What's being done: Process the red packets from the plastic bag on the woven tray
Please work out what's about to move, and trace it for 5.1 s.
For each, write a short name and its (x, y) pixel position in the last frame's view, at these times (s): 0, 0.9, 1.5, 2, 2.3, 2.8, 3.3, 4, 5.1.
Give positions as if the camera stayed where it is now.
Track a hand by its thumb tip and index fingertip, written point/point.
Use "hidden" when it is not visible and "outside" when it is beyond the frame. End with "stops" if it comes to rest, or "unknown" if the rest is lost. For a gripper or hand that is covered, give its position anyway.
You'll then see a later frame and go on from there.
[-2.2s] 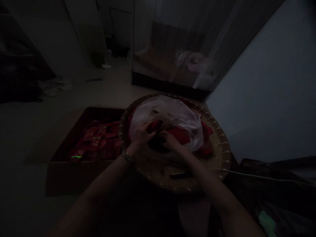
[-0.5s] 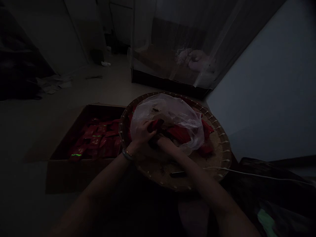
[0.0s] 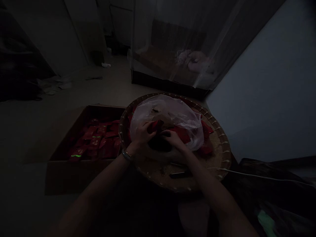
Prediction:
right hand: (162, 137)/(159, 134) (172, 137)/(171, 129) (172, 137)/(167, 133) (165, 129)/(168, 125) (161, 139)/(157, 133) (165, 148)/(159, 135) (164, 148)/(158, 135) (162, 147)/(155, 140) (175, 126)/(170, 128)

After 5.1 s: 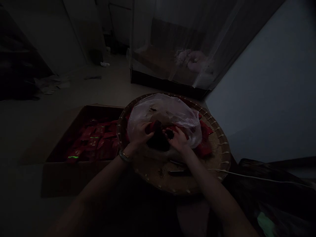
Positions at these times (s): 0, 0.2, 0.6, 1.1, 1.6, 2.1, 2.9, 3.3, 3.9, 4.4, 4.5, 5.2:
left hand: (154, 132)/(153, 123) (154, 133)/(154, 124) (156, 137)/(156, 127) (157, 139)/(157, 129) (156, 138)/(156, 129) (154, 132)/(152, 123) (152, 129)/(150, 121) (152, 129)/(150, 121) (152, 129)/(150, 121) (156, 136)/(156, 126) stops
right hand: (174, 127)/(169, 129) (176, 130)/(172, 128) (174, 135)/(170, 125) (171, 135)/(163, 127) (167, 130)/(161, 123) (166, 151)/(164, 138) (154, 142)/(150, 139) (150, 144)/(146, 141) (155, 143)/(152, 141) (172, 131)/(172, 128) (172, 130)/(172, 127) (166, 128)/(165, 121)

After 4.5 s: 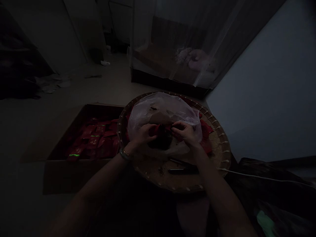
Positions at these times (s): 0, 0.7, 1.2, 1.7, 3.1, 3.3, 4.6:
red foil packet: (157, 130) (157, 130) (156, 131) (157, 133) (162, 139) (161, 141) (163, 138)
left hand: (157, 136)/(157, 126) (157, 136)/(157, 126) (156, 137)/(156, 127) (159, 140)/(157, 126) (161, 146)/(162, 140) (161, 141)/(162, 140) (167, 142)/(165, 140)
right hand: (172, 129)/(172, 126) (166, 126)/(165, 120) (165, 123)/(164, 124) (160, 127)/(159, 126) (162, 137)/(165, 140) (162, 138)/(164, 140) (179, 170)/(174, 157)

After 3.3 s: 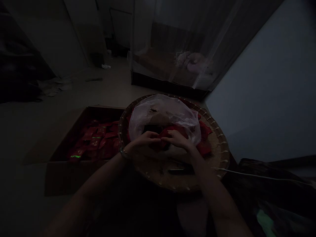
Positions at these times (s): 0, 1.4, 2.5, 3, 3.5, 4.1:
red foil packet: (161, 142) (163, 139) (170, 145) (170, 145) (170, 145) (165, 141)
black corded heat sealer: (182, 168) (184, 166) (194, 147) (192, 147) (192, 146) (195, 152)
left hand: (162, 141)/(162, 141) (167, 142)/(165, 141) (168, 156)/(169, 154) (167, 156)/(168, 155) (167, 156)/(168, 155) (166, 147)/(166, 145)
right hand: (162, 139)/(164, 140) (179, 169)/(174, 157) (182, 140)/(180, 136) (179, 140)/(178, 136) (180, 140)/(179, 135) (187, 157)/(183, 149)

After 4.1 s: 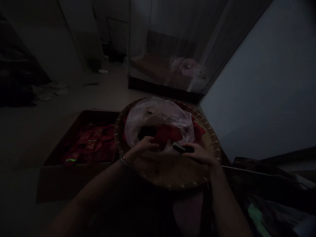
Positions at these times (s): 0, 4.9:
black corded heat sealer: (186, 149) (176, 171)
left hand: (161, 147)/(161, 145) (149, 126)/(150, 116)
right hand: (180, 156)/(177, 148) (176, 137)/(175, 134)

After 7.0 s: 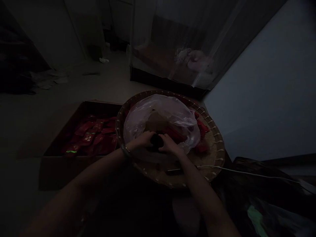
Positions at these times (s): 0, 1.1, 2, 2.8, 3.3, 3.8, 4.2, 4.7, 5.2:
flat red foil packet: hidden hidden hidden hidden (173, 134) (170, 134) (170, 134) (170, 136) (162, 129)
left hand: (152, 145)/(157, 135) (156, 145)/(159, 135) (156, 147)/(159, 137) (158, 142)/(161, 136) (159, 131)/(162, 135) (156, 126)/(165, 131) (162, 132)/(167, 138) (160, 137)/(162, 134) (163, 134)/(165, 135)
right hand: (159, 150)/(158, 136) (160, 147)/(159, 135) (161, 148)/(159, 138) (162, 141)/(159, 137) (159, 140)/(158, 135) (178, 127)/(172, 128) (173, 137)/(175, 133) (177, 137)/(177, 137) (163, 137)/(162, 137)

